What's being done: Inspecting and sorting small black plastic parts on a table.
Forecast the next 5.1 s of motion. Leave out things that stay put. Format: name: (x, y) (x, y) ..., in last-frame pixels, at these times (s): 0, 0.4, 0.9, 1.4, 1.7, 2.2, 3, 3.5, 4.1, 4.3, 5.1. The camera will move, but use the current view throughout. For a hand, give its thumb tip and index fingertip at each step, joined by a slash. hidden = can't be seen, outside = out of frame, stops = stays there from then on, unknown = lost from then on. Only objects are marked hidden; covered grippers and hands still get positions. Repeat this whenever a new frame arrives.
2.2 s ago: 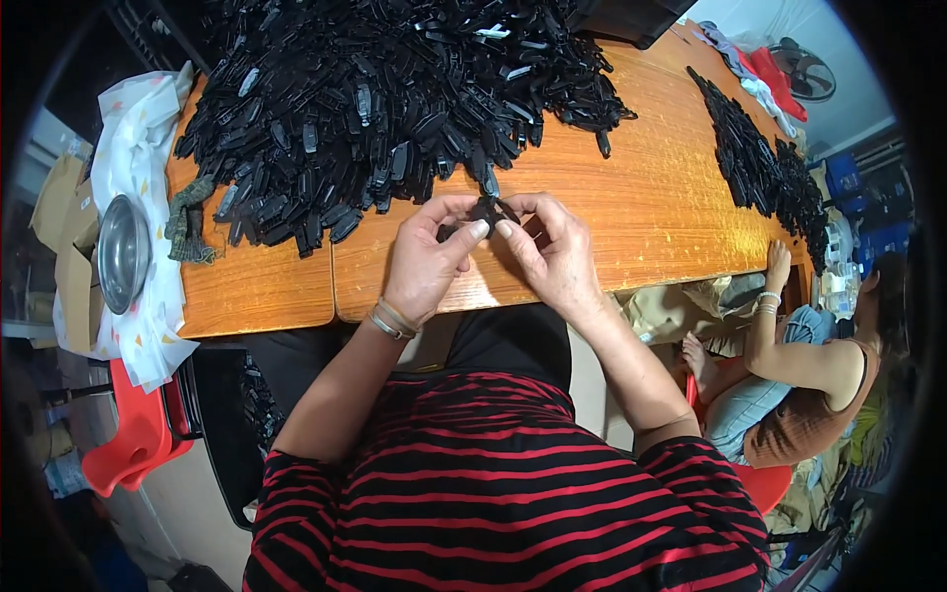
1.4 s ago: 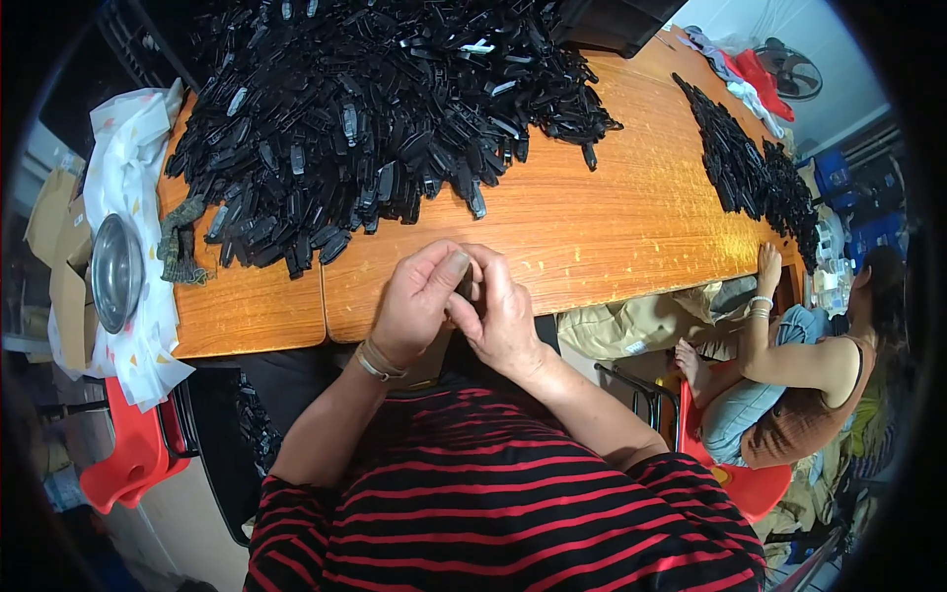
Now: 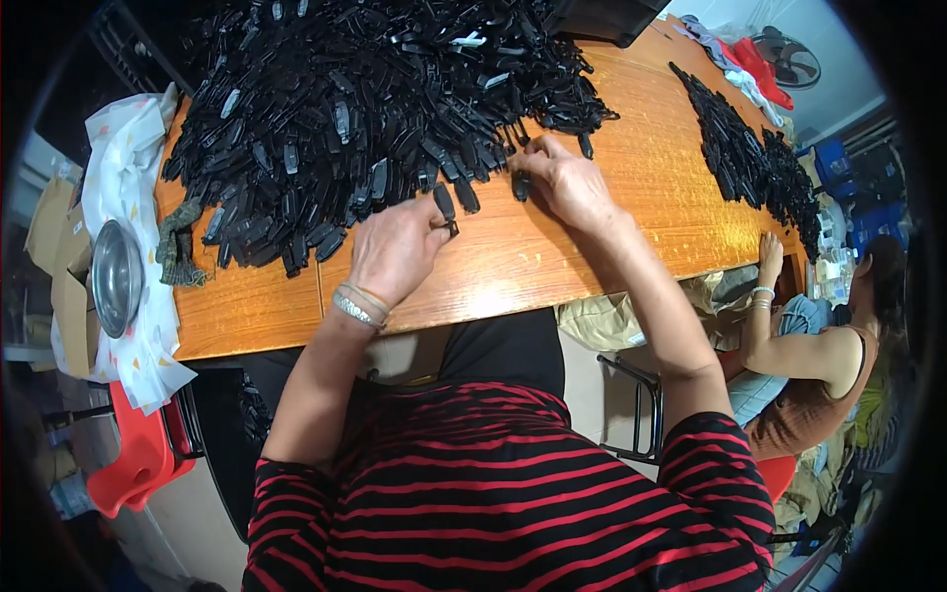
black plastic cover: (451, 228) (442, 241) (453, 231) (443, 251) (431, 288) hidden hidden hidden hidden hidden hidden
black plastic frame: hidden (540, 168) (471, 229) hidden hidden hidden hidden hidden hidden hidden hidden
black plastic cover: (444, 201) (444, 201) (444, 201) (444, 201) (444, 201) (444, 201) (449, 210) (466, 226) (469, 227) (472, 229) (465, 243)
black plastic frame: (586, 145) (586, 145) (586, 145) (586, 145) (586, 145) (586, 145) (551, 206) (529, 234) (484, 232) (483, 235) (476, 252)
left hand: (442, 229)/(434, 218) (443, 249)/(434, 234) (453, 243)/(454, 224) (447, 253)/(455, 244) (423, 263)/(439, 279) (208, 393)/(199, 385) (439, 207)/(443, 203) (467, 233)/(463, 217) (469, 239)/(471, 212) (469, 242)/(471, 216) (477, 254)/(475, 219)
right hand: (540, 176)/(524, 162) (537, 180)/(542, 162) (474, 244)/(474, 221) (457, 269)/(464, 237) (417, 304)/(431, 271) (577, 163)/(585, 152) (537, 213)/(542, 195) (531, 245)/(540, 230) (489, 244)/(494, 227) (488, 248)/(493, 229) (479, 266)/(486, 237)

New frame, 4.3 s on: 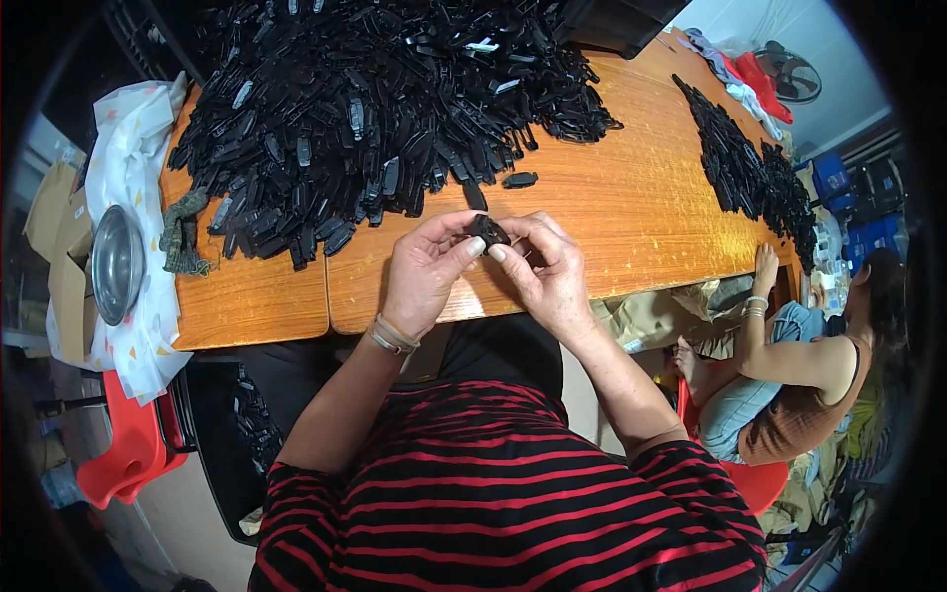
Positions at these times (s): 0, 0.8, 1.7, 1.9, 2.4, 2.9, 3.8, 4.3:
black plastic cover: (473, 195) (473, 195) (477, 204) (483, 209) (486, 222) (469, 204) (474, 214) (468, 241)
black plastic frame: hidden hidden hidden hidden (513, 145) (535, 177) (496, 215) (478, 255)
left hand: (476, 242)/(479, 217) (484, 254)/(482, 220) (465, 206)/(473, 199) (473, 207)/(470, 201) (477, 231)/(471, 223) (473, 214)/(468, 195) (479, 225)/(478, 203) (470, 241)/(483, 241)
right hand: (495, 248)/(500, 230) (485, 266)/(494, 237) (532, 165)/(532, 156) (512, 153)/(512, 147) (513, 155)/(517, 144) (542, 185)/(538, 161) (496, 230)/(503, 214) (474, 259)/(502, 218)

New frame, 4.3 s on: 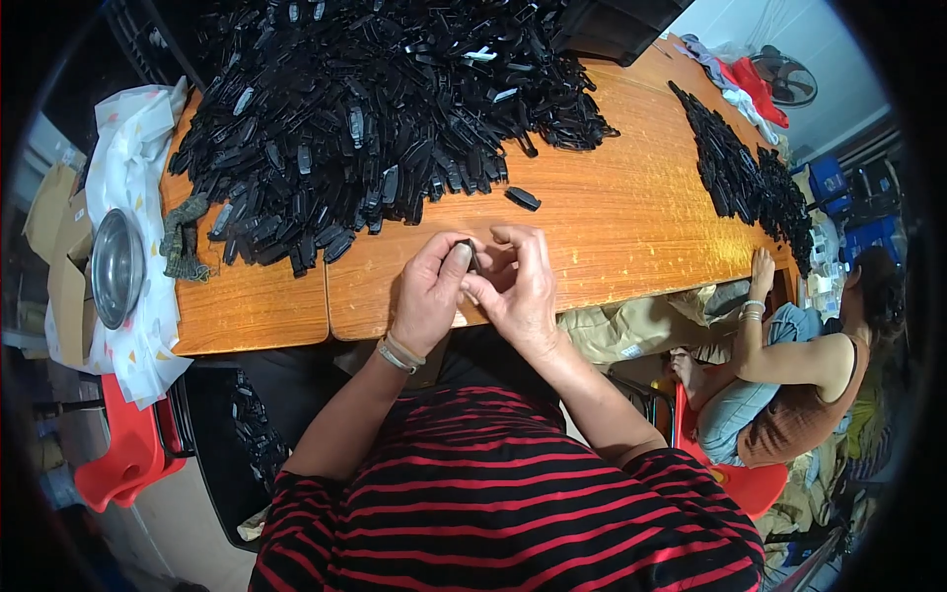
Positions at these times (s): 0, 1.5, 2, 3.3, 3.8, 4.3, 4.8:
black plastic cover: (522, 198) (469, 230) (466, 228) (469, 222) (467, 241) hidden hidden
black plastic frame: hidden hidden (507, 149) (488, 225) (477, 255) hidden hidden
left hand: (468, 248)/(480, 248) (474, 241)/(469, 224) (464, 238)/(461, 223) (467, 232)/(467, 212) (473, 240)/(484, 233) (504, 179)/(493, 187) (495, 197)/(485, 192)
right hand: (472, 266)/(500, 225) (500, 167)/(505, 158) (508, 155)/(510, 140) (486, 242)/(487, 218) (473, 260)/(496, 230) (515, 205)/(522, 193) (523, 176)/(533, 174)

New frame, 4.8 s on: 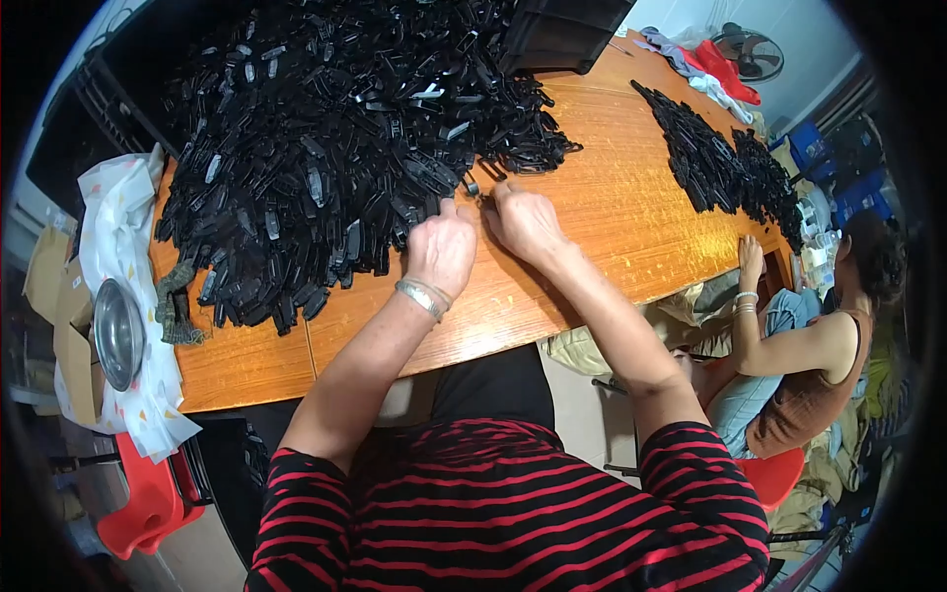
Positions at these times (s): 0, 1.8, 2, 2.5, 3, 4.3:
black plastic cover: hidden (450, 260) (449, 273) (443, 302) hidden hidden
black plastic frame: (487, 203) (465, 265) (465, 280) hidden hidden hidden
black plastic frame: (471, 184) (471, 184) (471, 184) (471, 184) (478, 182) (450, 235)
left hand: (463, 233)/(453, 229) (459, 273)/(458, 245) (460, 279)/(461, 252) (436, 271)/(452, 295) (217, 408)/(209, 398) (434, 245)/(433, 216)
right hand: (490, 207)/(500, 203) (466, 280)/(470, 259) (458, 292)/(465, 266) (435, 318)/(443, 291) (472, 190)/(487, 176) (454, 251)/(457, 231)

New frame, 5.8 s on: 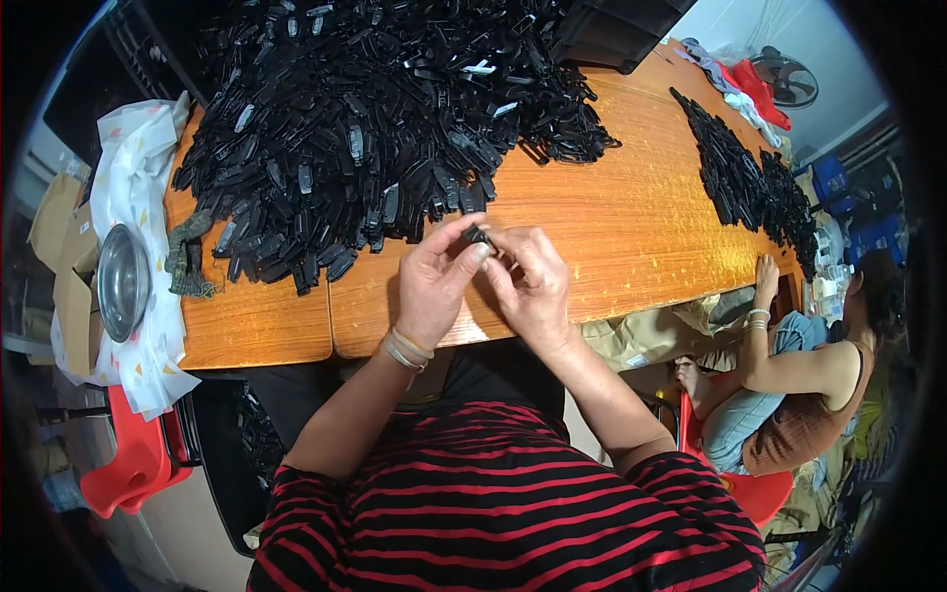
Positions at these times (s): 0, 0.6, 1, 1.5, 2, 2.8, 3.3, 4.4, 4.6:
black plastic cover: hidden hidden hidden (478, 190) (459, 236) (446, 257) (435, 264) hidden hidden
black plastic frame: hidden hidden hidden hidden hidden (514, 257) (487, 266) hidden hidden
left hand: (480, 247)/(485, 218) (494, 250)/(506, 264) (485, 211)/(487, 212) (464, 216)/(477, 200) (448, 255)/(461, 240) (446, 264)/(438, 252) (436, 273)/(433, 254) (435, 315)/(454, 323) (393, 328)/(411, 351)
right hand: (484, 260)/(493, 231) (472, 285)/(490, 252) (560, 179)/(571, 166) (555, 137)/(566, 130) (520, 193)/(520, 177) (521, 269)/(529, 253) (487, 281)/(494, 259) (427, 353)/(441, 308) (405, 378)/(406, 334)

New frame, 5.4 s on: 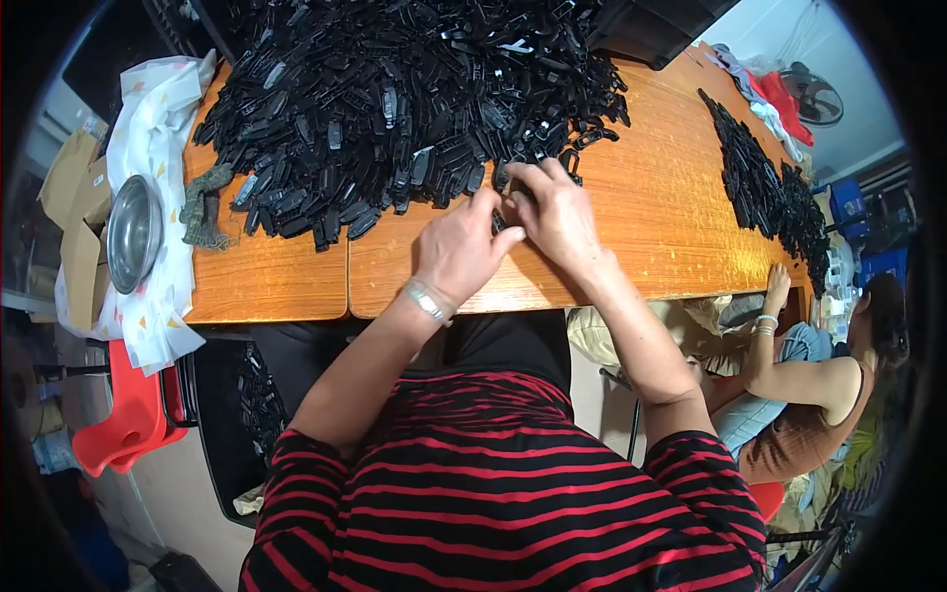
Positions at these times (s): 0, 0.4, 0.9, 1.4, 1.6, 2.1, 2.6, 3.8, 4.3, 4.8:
black plastic cover: (499, 223) (490, 221) (480, 236) (481, 241) (474, 259) hidden hidden hidden hidden hidden
black plastic frame: (516, 189) (547, 228) (510, 225) (496, 248) hidden hidden hidden hidden hidden hidden
black plastic frame: hidden (517, 220) (517, 220) (517, 220) (517, 220) (517, 220) (504, 221) (462, 208) (453, 219) (450, 221)
black plastic cover: hidden hidden hidden hidden hidden hidden hidden (449, 229) (424, 218) (434, 222)
left hand: (511, 235)/(489, 215) (494, 232)/(483, 206) (478, 236)/(481, 225) (481, 254)/(485, 233) (483, 261)/(488, 251) (317, 328)/(316, 329) (404, 165)/(390, 148) (437, 222)/(440, 215) (435, 228)/(426, 226) (434, 234)/(430, 204)
right hand: (519, 195)/(515, 172) (538, 231)/(545, 217) (509, 240)/(517, 224) (493, 262)/(499, 243) (481, 279)/(502, 249) (449, 302)/(450, 270) (518, 231)/(510, 211) (462, 217)/(467, 196) (454, 229)/(458, 211) (453, 238)/(456, 217)

